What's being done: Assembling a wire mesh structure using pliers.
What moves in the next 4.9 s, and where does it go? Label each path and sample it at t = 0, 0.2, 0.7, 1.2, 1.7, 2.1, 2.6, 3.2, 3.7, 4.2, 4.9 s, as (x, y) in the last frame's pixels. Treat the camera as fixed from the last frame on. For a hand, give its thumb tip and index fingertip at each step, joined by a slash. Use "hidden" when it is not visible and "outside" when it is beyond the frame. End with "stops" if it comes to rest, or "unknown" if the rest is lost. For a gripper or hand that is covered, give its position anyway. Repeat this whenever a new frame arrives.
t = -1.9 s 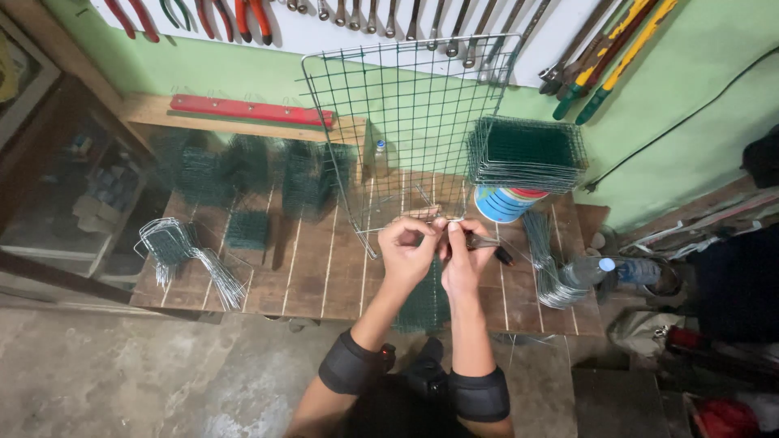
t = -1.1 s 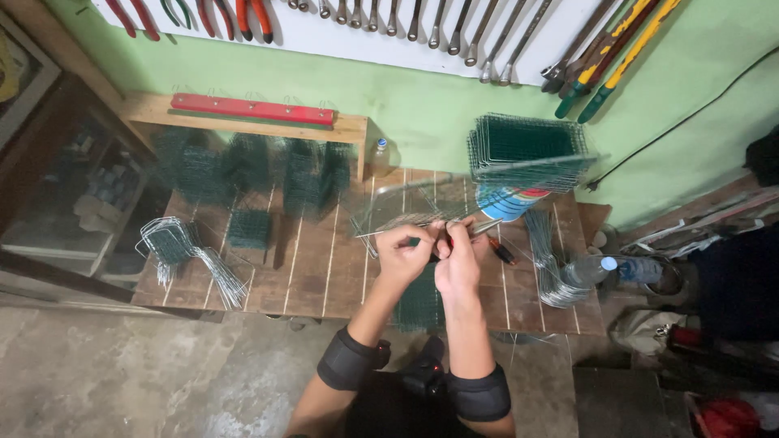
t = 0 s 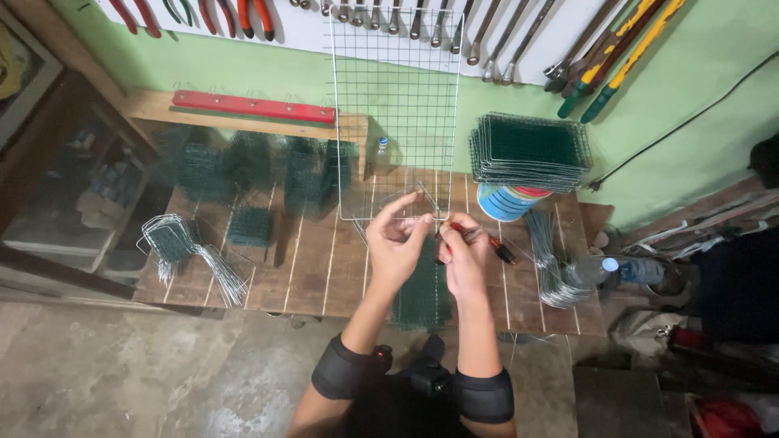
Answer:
green wire mesh panel with silver frame: (394, 119) (395, 121) (423, 122) (428, 126) (425, 130) (424, 130) (441, 114) (397, 126) (373, 135) stops
red-handled pliers: (463, 234) (468, 240) (468, 246) (472, 240) (468, 240) (472, 239) (477, 237) (472, 231) (451, 246) (435, 249) (436, 256)
left hand: (426, 218)/(416, 195) (427, 220)/(416, 192) (431, 224)/(421, 185) (433, 242)/(433, 200) (433, 237)/(423, 195) (437, 235)/(431, 205) (415, 221)/(356, 195) (422, 225)/(418, 206) (420, 224)/(409, 203) (422, 224)/(412, 205) (426, 225)/(416, 207)
right hand: (443, 227)/(445, 219) (443, 228)/(461, 210) (447, 228)/(451, 223) (452, 221)/(452, 232) (448, 222)/(450, 235) (452, 220)/(452, 233) (457, 217)/(453, 227) (452, 228)/(454, 209) (447, 240)/(441, 250) (443, 235)/(429, 245) (448, 236)/(433, 260)

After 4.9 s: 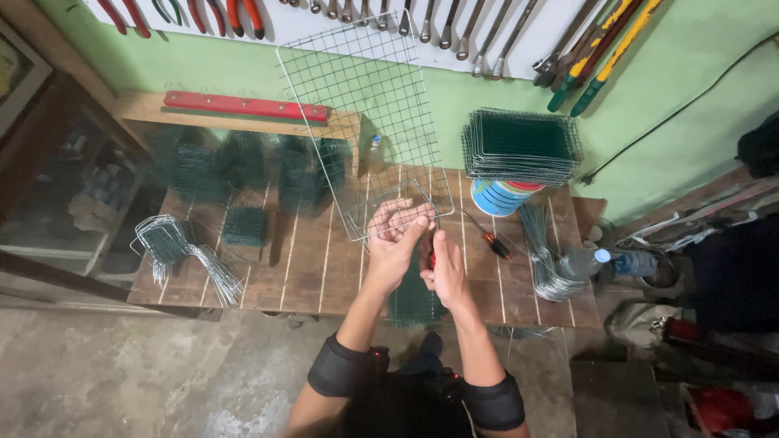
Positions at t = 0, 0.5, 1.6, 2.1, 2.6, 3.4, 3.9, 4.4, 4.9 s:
green wire mesh panel with silver frame: (370, 128) (366, 126) (381, 122) (414, 146) (408, 136) (390, 119) (412, 152) (420, 166) (415, 153)
red-handled pliers: (432, 251) (434, 251) (449, 237) (467, 219) (456, 228) (424, 246) (455, 234) (461, 225) (461, 231)
right hand: (444, 230)/(429, 254) (446, 231)/(434, 258) (438, 227)/(442, 229) (436, 237)/(456, 214) (435, 231)/(447, 225) (432, 231)/(424, 256) (434, 241)/(449, 221) (436, 239)/(457, 223) (434, 237)/(457, 227)

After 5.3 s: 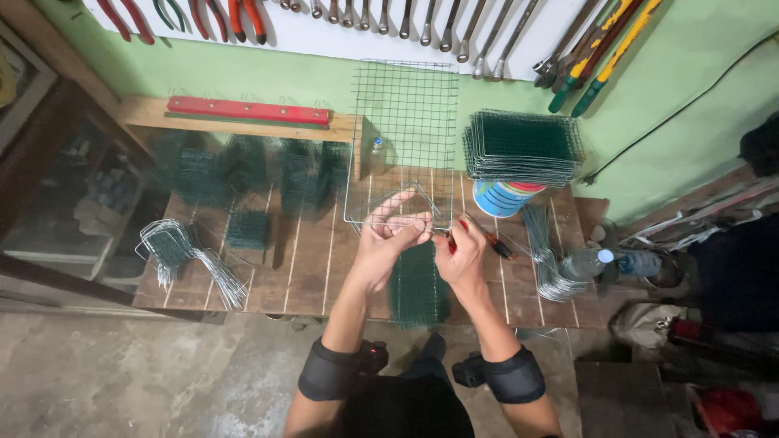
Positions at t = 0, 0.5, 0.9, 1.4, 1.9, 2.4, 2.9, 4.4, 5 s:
green wire mesh panel with silver frame: (402, 141) (409, 128) (447, 130) (445, 126) (448, 125) (451, 124) (456, 142) (457, 137) (453, 143)
red-handled pliers: (450, 237) (469, 238) (486, 228) (487, 237) (492, 239) (496, 238) (499, 240) (468, 251) (471, 248)
left hand: (418, 225)/(412, 193) (424, 223)/(420, 190) (435, 218)/(427, 193) (439, 219)/(428, 196) (444, 223)/(433, 199) (445, 223)/(435, 199) (436, 227)/(374, 194) (447, 240)/(416, 202) (442, 235)/(427, 200)
right hand: (431, 231)/(446, 233) (453, 232)/(453, 224) (468, 215)/(471, 221) (461, 226)/(469, 236) (474, 227)/(468, 219) (483, 224)/(474, 221) (484, 224)/(483, 242) (463, 234)/(454, 242) (462, 232)/(457, 241)

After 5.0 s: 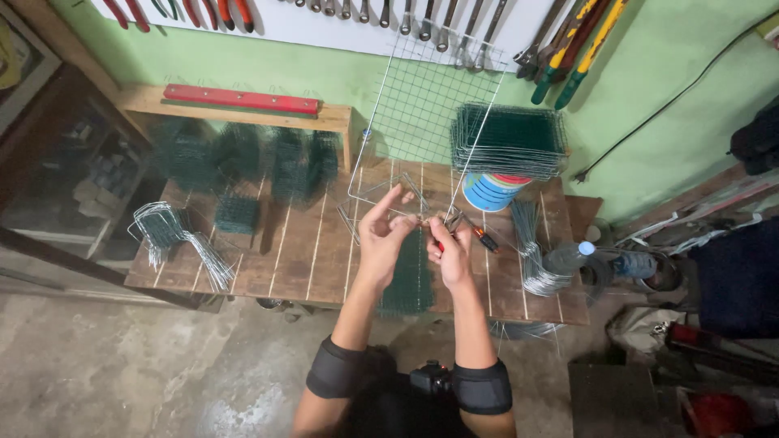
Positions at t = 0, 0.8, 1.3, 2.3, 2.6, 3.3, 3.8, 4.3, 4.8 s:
green wire mesh panel with silver frame: (426, 129) (423, 136) (436, 127) (456, 131) (462, 133) (452, 130) (452, 124) (446, 125) (442, 130)
red-handled pliers: (443, 235) (463, 233) (469, 234) (474, 234) (477, 237) (480, 245) (472, 243) stops
left hand: (413, 220)/(400, 185) (420, 228)/(410, 186) (422, 230)/(414, 186) (420, 231)/(416, 203) (417, 230)/(415, 205) (420, 235)/(410, 196) (412, 227)/(398, 196) (410, 222)/(394, 191) (412, 229)/(387, 186)
right hand: (435, 219)/(430, 227) (456, 213)/(445, 226) (462, 216)/(454, 224) (461, 221)/(459, 240) (465, 223)/(463, 236) (475, 224)/(464, 232) (463, 225)/(452, 234) stops

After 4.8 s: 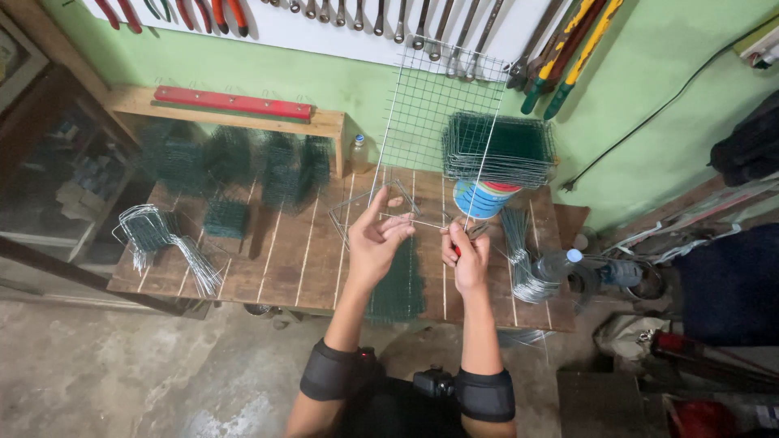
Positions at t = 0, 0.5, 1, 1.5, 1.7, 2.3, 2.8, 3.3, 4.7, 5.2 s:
red-handled pliers: (463, 245) (452, 246) (452, 244) (450, 246) (451, 244) (458, 244) (458, 247) (458, 246) (482, 236) (486, 235)
left hand: (409, 230)/(384, 188) (404, 224)/(366, 188) (396, 220)/(371, 187) (392, 224)/(368, 191) (393, 224)/(373, 189) (413, 233)/(407, 199) (416, 234)/(401, 195) (418, 228)/(396, 194) (410, 227)/(410, 194) (397, 227)/(404, 207)
right hand: (455, 224)/(445, 233) (445, 227)/(435, 236) (443, 227)/(434, 237) (441, 228)/(431, 237) (443, 227)/(433, 237) (450, 226)/(440, 236) (449, 228)/(440, 238) (448, 229)/(439, 238) (477, 217)/(470, 226) (480, 216)/(475, 226)

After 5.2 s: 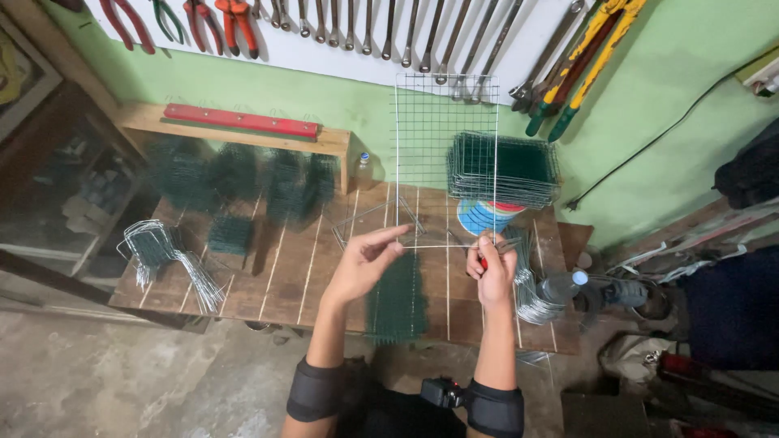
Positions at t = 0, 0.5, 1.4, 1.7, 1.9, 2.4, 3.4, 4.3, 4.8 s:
green wire mesh panel with silver frame: (447, 158) (455, 160) (415, 149) (421, 147) (424, 148) (422, 147) (426, 143) (420, 136) (432, 140)
red-handled pliers: (489, 257) (492, 258) (454, 263) (432, 263) (432, 263) (431, 263) (433, 267) (455, 271) (460, 270)
left hand: (400, 249)/(407, 228) (411, 251)/(411, 224) (412, 249)/(416, 221) (417, 250)/(421, 223) (416, 252)/(421, 226) (417, 252)/(421, 226) (417, 255)/(390, 202) (419, 253)/(407, 207) (422, 258)/(414, 211)
right hand: (484, 238)/(478, 248) (488, 241)/(482, 248) (457, 258)/(443, 262) (435, 264)/(432, 259) (434, 264)/(434, 258) (433, 264)/(432, 258) (435, 268)/(434, 260) (437, 264)/(434, 264) (440, 259)/(440, 258)

